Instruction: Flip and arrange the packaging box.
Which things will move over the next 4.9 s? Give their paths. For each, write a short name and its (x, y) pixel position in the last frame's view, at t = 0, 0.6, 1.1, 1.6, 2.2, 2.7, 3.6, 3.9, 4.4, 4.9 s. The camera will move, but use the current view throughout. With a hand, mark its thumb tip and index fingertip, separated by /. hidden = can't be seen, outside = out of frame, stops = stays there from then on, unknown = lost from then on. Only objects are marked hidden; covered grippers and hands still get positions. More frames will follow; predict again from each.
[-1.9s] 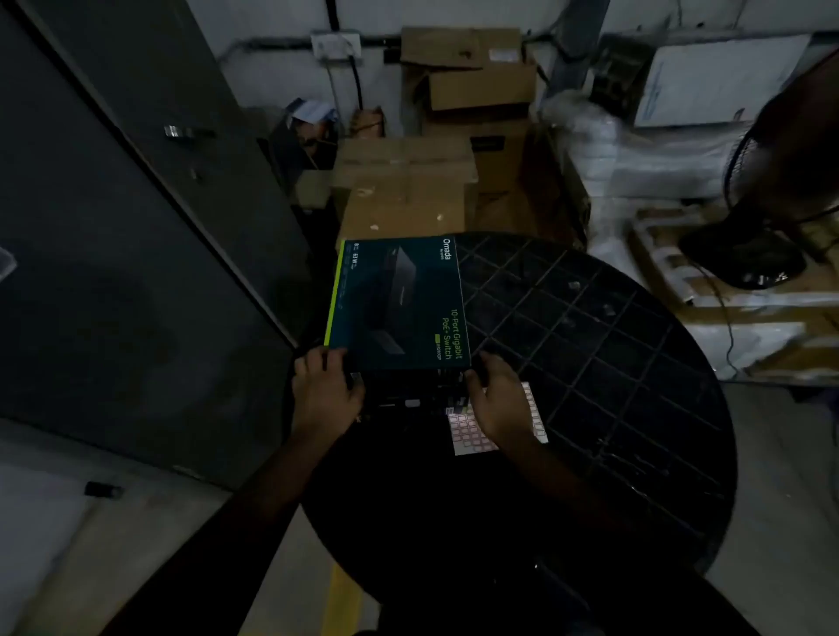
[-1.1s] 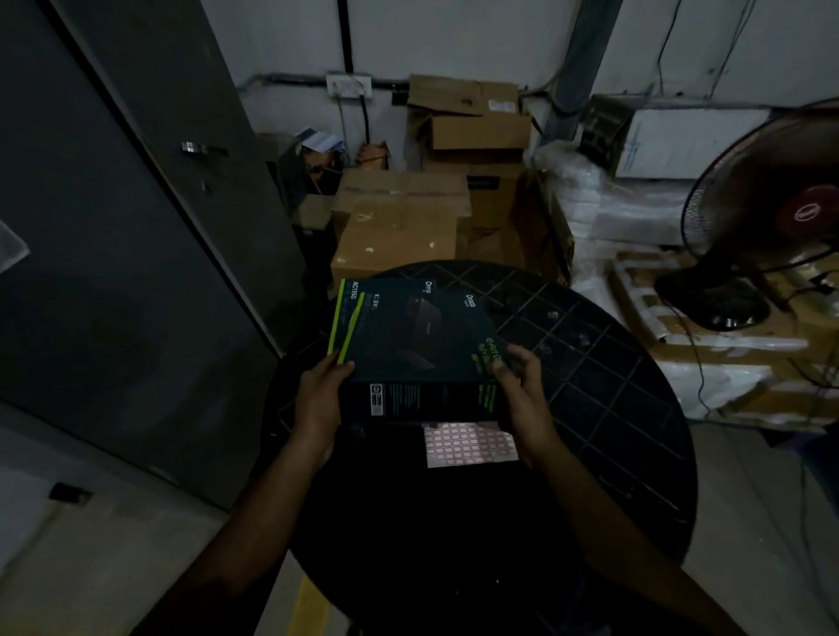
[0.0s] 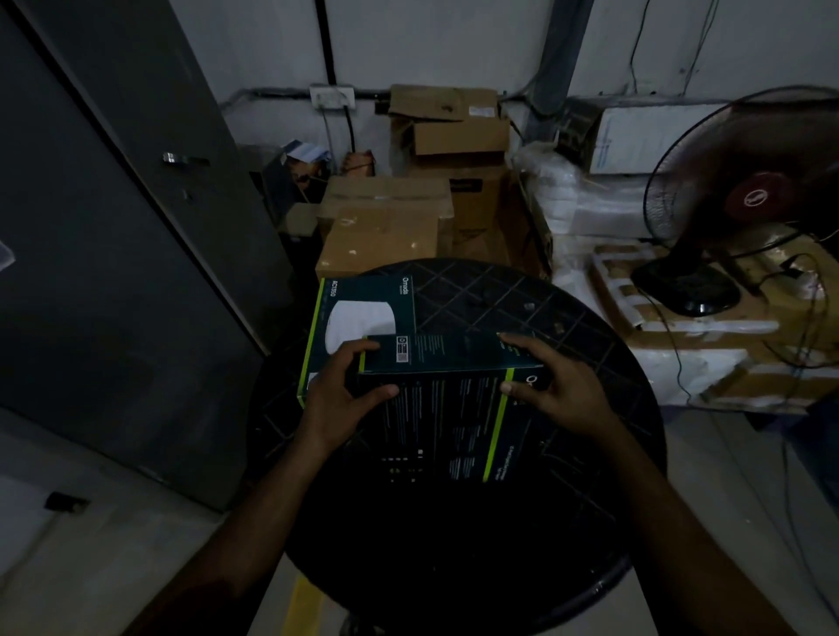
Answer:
dark green Omada PoE switch box: (446, 400) (441, 402) (437, 402) (431, 408) (438, 401) (448, 407) (331, 411) (328, 401) (426, 412) (442, 410)
red and white sticker sheet: hidden hidden hidden hidden hidden hidden (444, 412) (455, 429) (524, 508) (520, 516)
left hand: (396, 387)/(378, 348) (419, 394)/(426, 359) (407, 375)/(412, 358) (408, 383)/(406, 376) (384, 388)/(383, 378) (443, 403)/(434, 363) (357, 423)/(371, 371) (362, 412)/(375, 361) (458, 416)/(484, 362) (472, 410)/(495, 355)
right hand: (502, 386)/(504, 335) (450, 393)/(440, 354) (475, 386)/(470, 358) (423, 384)/(412, 372) (487, 381)/(487, 371) (520, 381)/(525, 364) (446, 455)/(446, 429) (439, 491)/(451, 450) (500, 545)/(502, 510) (517, 507)/(533, 490)

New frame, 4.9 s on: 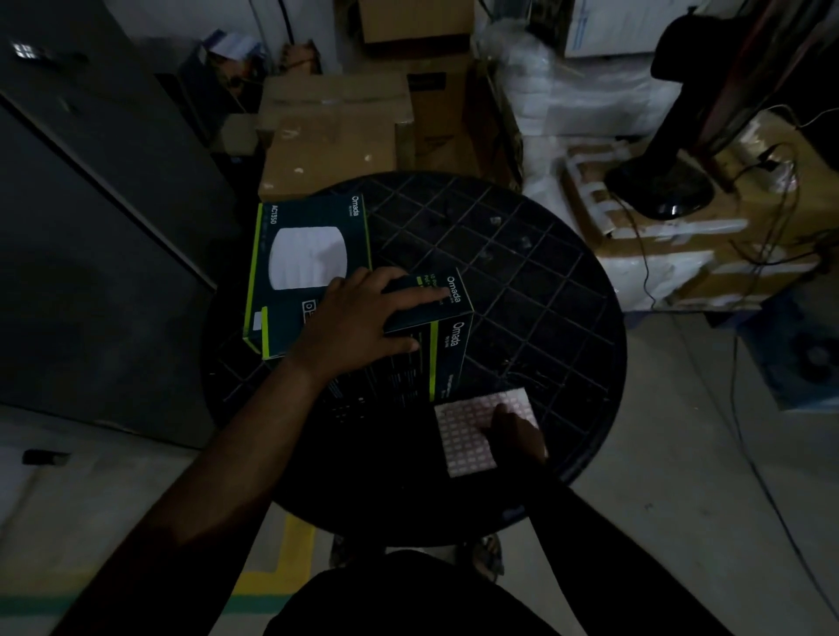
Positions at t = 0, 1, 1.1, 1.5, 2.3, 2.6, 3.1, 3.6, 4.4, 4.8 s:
dark green Omada PoE switch box: (380, 348) (386, 339) (385, 336) (353, 308) (353, 308) (353, 308) (353, 308) (353, 308) (353, 308) (389, 324)
red and white sticker sheet: (485, 431) (454, 422) (449, 412) (432, 371) (399, 330) (410, 328) (397, 360) (380, 365) (388, 364) (407, 368)
left hand: (422, 341)/(443, 280) (413, 341)/(424, 301) (413, 323)/(420, 304) (397, 317)/(403, 315) (368, 286)/(379, 282) (364, 285)/(372, 269) (388, 306)/(395, 294) (382, 299)/(392, 295) (381, 301)/(392, 287) (396, 306)/(403, 283)
right hand: (481, 425)/(498, 407) (449, 404)/(444, 390) (442, 382)/(435, 365) (426, 326)/(422, 301) (425, 301)/(460, 246) (464, 279)/(459, 257) (412, 296)/(415, 256) (389, 308)/(397, 289) (430, 269)/(423, 281) (452, 308)/(445, 317)

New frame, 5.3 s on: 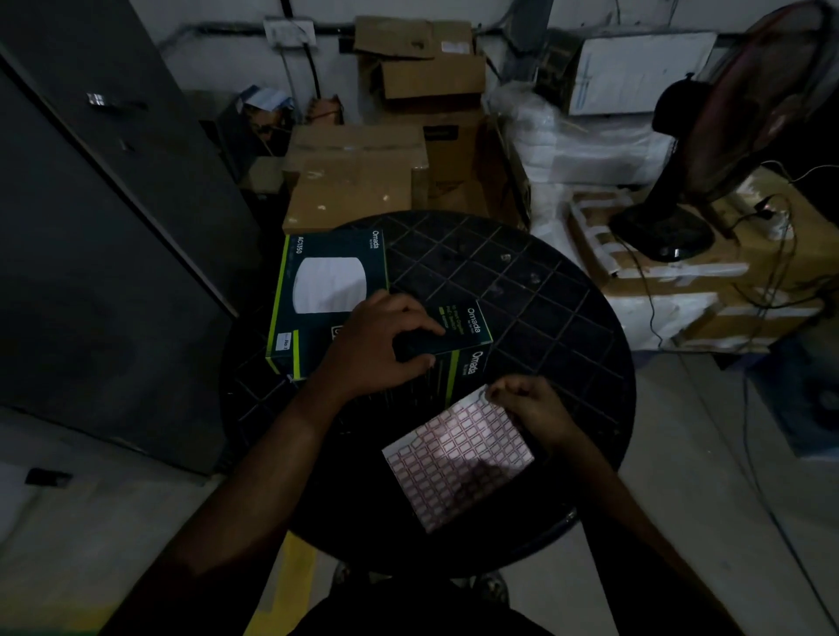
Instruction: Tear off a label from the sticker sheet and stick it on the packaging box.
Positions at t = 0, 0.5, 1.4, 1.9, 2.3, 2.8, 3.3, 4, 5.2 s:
dark green Omada PoE switch box: (406, 367) (405, 372) (403, 364) (386, 375) (380, 373) (382, 373) (385, 377) (384, 377) (393, 367)
red and white sticker sheet: (458, 458) (456, 487) stops
small red-bordered label: hidden hidden (441, 326) (392, 341) (381, 338) (384, 338) (386, 340) (383, 347) (383, 324)
left hand: (435, 359)/(444, 328) (433, 355)/(444, 329) (390, 320)/(404, 314) (393, 363)/(393, 344) (390, 353)/(389, 340) (389, 353)/(387, 343) (388, 355)/(385, 343) (390, 358)/(387, 346) (377, 356)/(381, 338)
right hand: (491, 398)/(488, 404) (496, 458)/(494, 457) (451, 329)/(446, 332) (410, 347)/(408, 339) (424, 343)/(404, 335) (420, 348)/(404, 337) (421, 349)/(403, 340) (400, 336)/(398, 343) (430, 339)/(430, 330)

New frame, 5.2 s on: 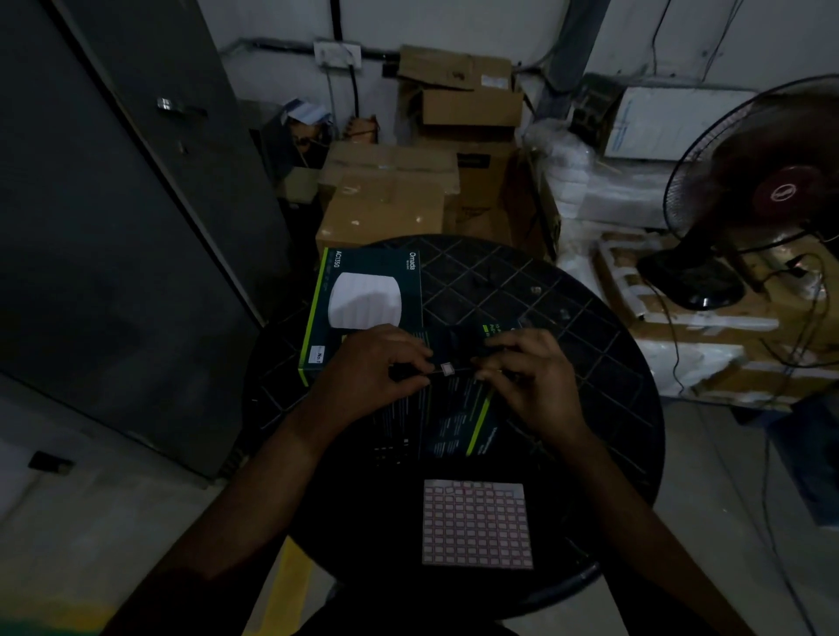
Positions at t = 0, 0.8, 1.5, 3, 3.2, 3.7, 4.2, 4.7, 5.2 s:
dark green Omada PoE switch box: (439, 396) (436, 375) (437, 370) (460, 377) (451, 369) (499, 355) (477, 383) (484, 383) (484, 388)
left hand: (425, 383)/(431, 366) (385, 365)/(375, 350) (343, 354)/(352, 347) (414, 411)/(423, 338) (441, 402)/(452, 326) (417, 372)/(416, 289) (410, 391)/(411, 339) (406, 391)/(408, 351) (401, 388)/(403, 356)
right hand: (478, 371)/(479, 363) (488, 361)/(494, 351) (520, 359)/(520, 337) (492, 395)/(485, 323) (477, 386)/(467, 312) (502, 376)/(482, 295) (473, 392)/(455, 334) (415, 375)/(417, 371) (525, 375)/(532, 371)

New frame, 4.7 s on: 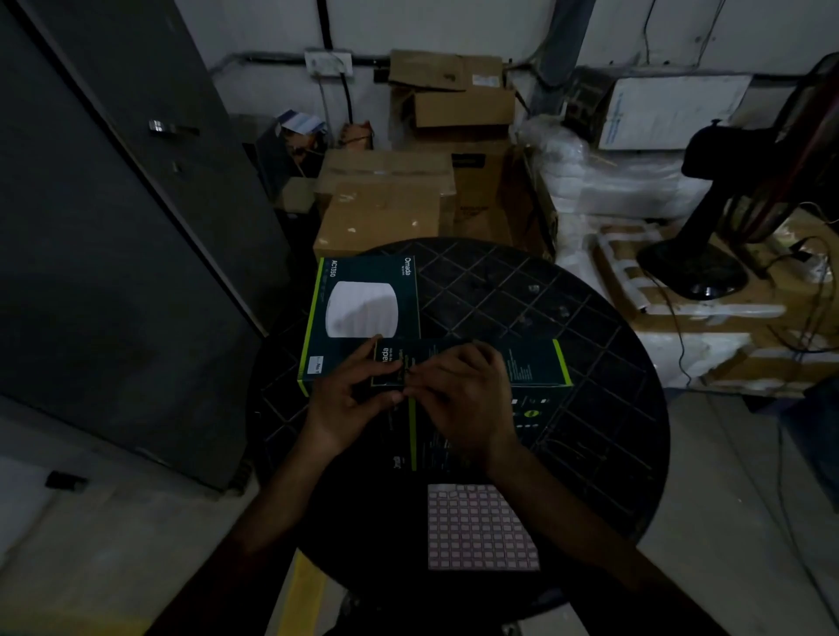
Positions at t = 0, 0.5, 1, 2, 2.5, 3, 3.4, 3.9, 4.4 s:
dark green Omada PoE switch box: (465, 393) (459, 397) (440, 388) (432, 391) (434, 385) (426, 383) stops
red and white sticker sheet: (480, 527) (480, 527) (480, 527) (476, 535) (478, 472) (471, 410) (446, 417) (424, 397) (420, 404)
left hand: (401, 399)/(400, 360) (394, 398)/(394, 366) (414, 378)/(430, 364) (428, 388)/(453, 354) (435, 378)/(445, 342) (412, 355)/(421, 365) (413, 354)/(423, 353) (416, 344)/(424, 354) (413, 352)/(426, 360)
right hand: (408, 384)/(410, 380) (518, 379)/(525, 374) (513, 379)/(516, 366) (481, 539)/(490, 478) (485, 465)/(482, 453) (505, 391)/(494, 379) (476, 375)/(485, 336) (433, 369)/(429, 343) (426, 364)/(423, 348)

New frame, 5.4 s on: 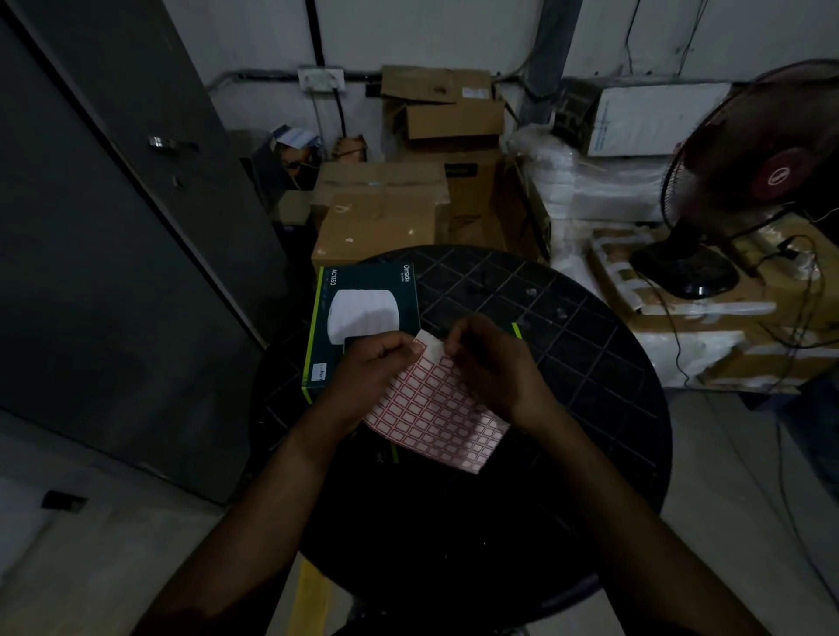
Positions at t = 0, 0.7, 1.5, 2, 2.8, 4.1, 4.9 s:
red and white sticker sheet: (437, 407) (511, 510) (508, 523) stops
small red-bordered label: hidden (524, 434) (520, 455) (460, 371) (448, 365) stops
left hand: (414, 344)/(428, 352) (439, 356)/(444, 339) (438, 378)/(447, 352) (422, 368)/(443, 354) (428, 371)/(435, 354) (428, 370)/(435, 356) (422, 374)/(423, 363)
right hand: (455, 347)/(451, 351) (511, 458)/(526, 439) (517, 483)/(521, 461) (463, 379)/(463, 376) (449, 362)/(483, 344) (450, 349)/(470, 353) (458, 374)/(454, 352)

